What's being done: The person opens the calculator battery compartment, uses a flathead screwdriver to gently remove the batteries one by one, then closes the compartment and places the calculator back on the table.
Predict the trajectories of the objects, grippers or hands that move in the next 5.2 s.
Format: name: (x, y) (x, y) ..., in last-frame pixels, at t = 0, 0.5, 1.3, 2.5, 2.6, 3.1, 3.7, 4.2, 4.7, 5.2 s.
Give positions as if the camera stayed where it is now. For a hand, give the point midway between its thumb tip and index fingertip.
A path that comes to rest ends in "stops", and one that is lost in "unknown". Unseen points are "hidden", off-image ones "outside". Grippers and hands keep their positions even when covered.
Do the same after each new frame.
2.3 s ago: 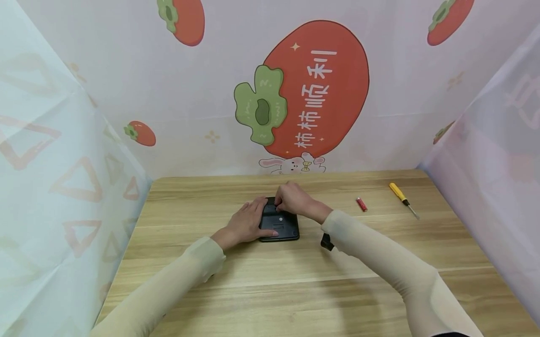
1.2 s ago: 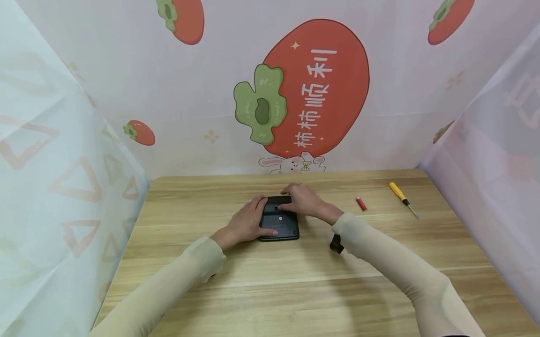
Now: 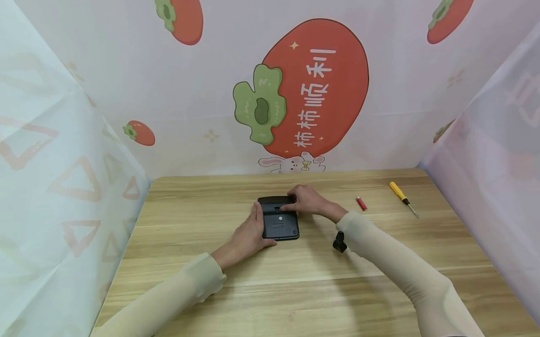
black calculator: (279, 219) (280, 219) (279, 213) (279, 206) (277, 206) (276, 205) (280, 208) (283, 212) (284, 212) (281, 207)
left hand: (263, 223) (263, 222) (263, 219) (266, 217) (267, 216) (269, 214) (267, 214) (264, 213) (264, 215) (259, 211)
right hand: (279, 204) (280, 202) (283, 193) (287, 189) (287, 190) (283, 189) stops

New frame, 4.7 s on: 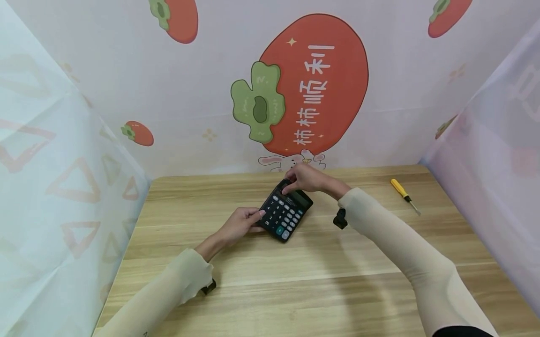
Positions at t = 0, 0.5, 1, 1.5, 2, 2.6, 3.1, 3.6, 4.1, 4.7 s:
left hand: (264, 214) (259, 211) (255, 209) (259, 217) (261, 227) (260, 229) stops

